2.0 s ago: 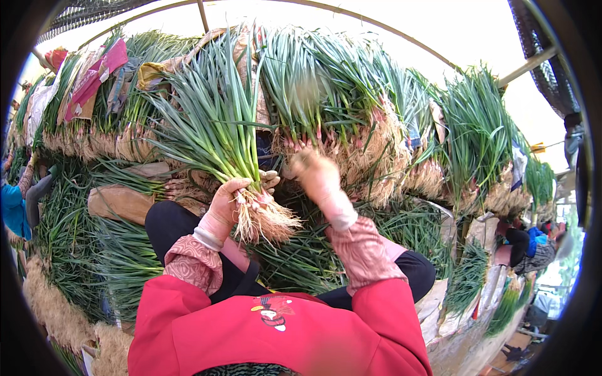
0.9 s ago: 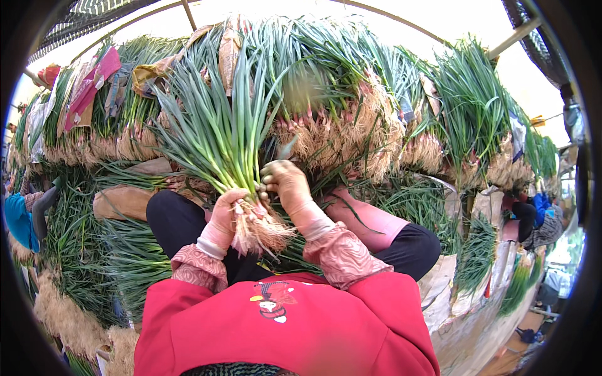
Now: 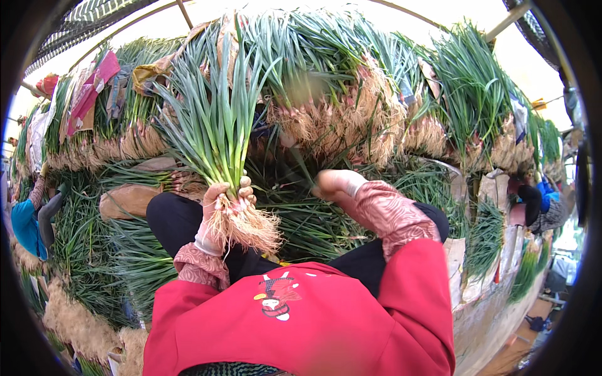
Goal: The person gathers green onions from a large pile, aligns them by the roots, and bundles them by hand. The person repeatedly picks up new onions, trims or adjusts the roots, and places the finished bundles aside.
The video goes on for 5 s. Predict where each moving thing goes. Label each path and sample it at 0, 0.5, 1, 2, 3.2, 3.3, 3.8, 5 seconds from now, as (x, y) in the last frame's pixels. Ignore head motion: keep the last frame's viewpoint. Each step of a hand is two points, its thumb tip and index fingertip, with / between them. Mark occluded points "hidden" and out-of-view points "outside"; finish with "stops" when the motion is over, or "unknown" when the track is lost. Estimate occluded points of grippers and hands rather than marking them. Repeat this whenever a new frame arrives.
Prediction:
large bunch of green onions: (219, 150) (217, 150) (227, 98) (199, 121) (183, 282) (183, 280) (168, 277) hidden
left hand: (225, 185)/(244, 171) (213, 180)/(239, 159) (243, 92)/(260, 88) (222, 92)/(245, 80) (190, 299)/(195, 294) (189, 297)/(192, 293) (177, 294)/(163, 303) (283, 149)/(289, 156)
right hand: (302, 175)/(303, 178) (308, 135)/(299, 141) (318, 179)/(310, 191) (296, 102)/(286, 79) (220, 284)/(218, 271) (219, 284)/(218, 272) (138, 189)/(129, 175) (283, 133)/(276, 135)

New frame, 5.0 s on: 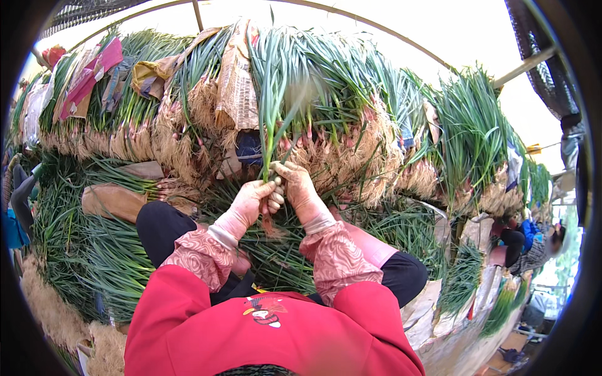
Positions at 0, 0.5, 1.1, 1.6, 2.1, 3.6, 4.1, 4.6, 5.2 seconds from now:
bunch of green onions: (269, 141) (270, 145) (230, 138) (230, 146) (244, 147) (239, 158) (186, 137) (251, 142) (254, 145)
left hand: (275, 183)/(280, 190) (261, 180)/(264, 194) (250, 161)/(260, 159) (244, 171)/(253, 174) (246, 172)/(250, 186) (257, 184)/(264, 187) (205, 164)/(213, 165) (270, 171)/(275, 173) (270, 187)/(270, 189)
right hand: (277, 166)/(270, 166) (265, 167)/(265, 165) (267, 164)/(278, 166) (298, 151)/(293, 151) (292, 177)/(288, 183) (275, 150)/(264, 155) (304, 208)/(308, 198) (272, 189)/(281, 191) (267, 175)/(263, 179)

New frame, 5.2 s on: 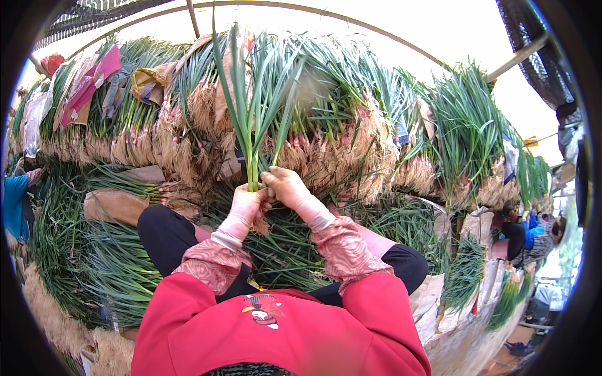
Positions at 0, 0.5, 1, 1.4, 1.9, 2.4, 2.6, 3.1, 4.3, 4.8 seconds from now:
bunch of green onions: (252, 146) (218, 140) (248, 153) (177, 135) (219, 138) (249, 167) (247, 170) (247, 168) (235, 161) (240, 171)
left hand: (270, 186)/(269, 188) (248, 163)/(259, 163) (265, 185)/(267, 185) (173, 151)/(188, 137) (242, 157)/(256, 152) (266, 205)/(267, 206) (268, 202)/(268, 203) (269, 209)/(266, 212) (265, 191)/(269, 191) (252, 203)/(264, 203)
right hand: (266, 174)/(263, 179) (295, 141)/(301, 145) (277, 161)/(272, 162) (294, 213)/(298, 206) (311, 137)/(309, 138) (271, 187)/(269, 193) (280, 177)/(276, 179) (265, 183)/(262, 173) (262, 205)/(269, 208) (264, 180)/(257, 186)

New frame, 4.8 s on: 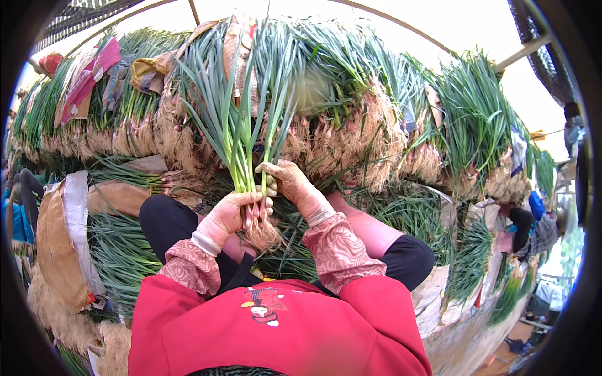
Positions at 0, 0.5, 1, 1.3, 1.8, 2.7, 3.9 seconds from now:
bunch of green onions: (243, 158) (224, 151) (192, 125) (211, 123) (235, 135) (240, 135) (216, 138)
left hand: (255, 191)/(268, 190) (250, 178)/(257, 177) (225, 144)/(236, 141) (246, 148)/(252, 146) (266, 165)/(274, 165) (276, 170)/(278, 173) (244, 155)/(257, 151)
right hand: (268, 167)/(261, 173) (279, 213)/(275, 218) (264, 122)/(273, 124) (269, 118)/(281, 121) (270, 179)/(283, 190) (305, 143)/(305, 140) (273, 150)/(280, 150)

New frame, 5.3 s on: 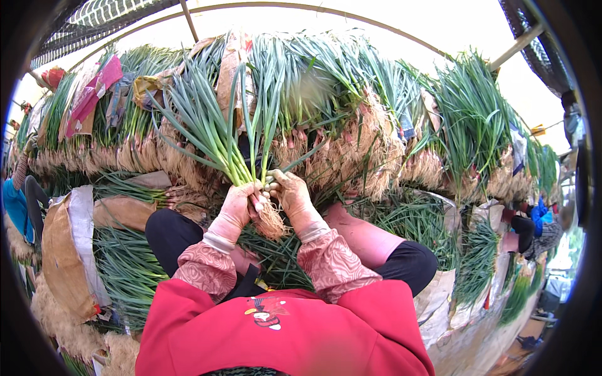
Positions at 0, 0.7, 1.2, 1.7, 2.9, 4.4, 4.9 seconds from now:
bunch of green onions: (235, 160) (223, 166) (212, 151) (266, 141) (228, 142) (250, 155) (241, 164)
left hand: (255, 184)/(263, 184) (233, 195)/(245, 196) (227, 186)/(250, 168) (286, 168)/(294, 166) (251, 169)/(264, 142) (274, 183)/(285, 177) (258, 197)/(263, 199)
right hand: (276, 169)/(270, 172) (245, 181)/(242, 186) (344, 120)/(353, 110) (312, 168)/(313, 167) (349, 117)/(357, 115) (300, 166)/(304, 164) (279, 170)/(277, 172)

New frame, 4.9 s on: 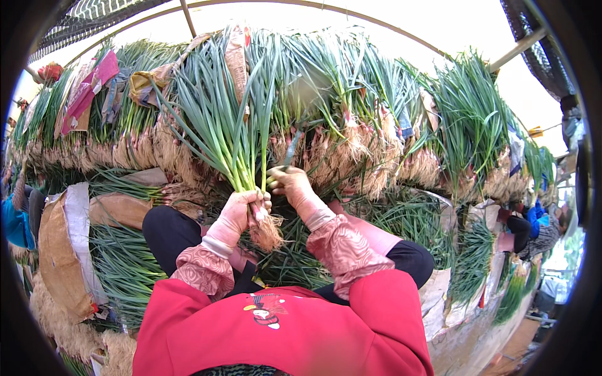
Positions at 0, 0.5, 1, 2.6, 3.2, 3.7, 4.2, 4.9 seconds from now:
bunch of green onions: (239, 162) (229, 170) (212, 174) (205, 160) (235, 166) (228, 179) (224, 189) (158, 199)
left hand: (255, 195)/(261, 197) (241, 208)/(250, 204) (224, 209)/(236, 195) (228, 194)/(245, 181) (258, 193)/(263, 190) (242, 217)/(251, 213) (238, 225)/(252, 218) (155, 243)/(190, 205)
right hand: (277, 168)/(275, 169) (273, 164)/(270, 174) (269, 205)/(271, 206) (291, 128)/(293, 132) (273, 198)/(275, 195) (278, 172)/(270, 170) (258, 191)/(259, 199) (319, 225)/(320, 216)

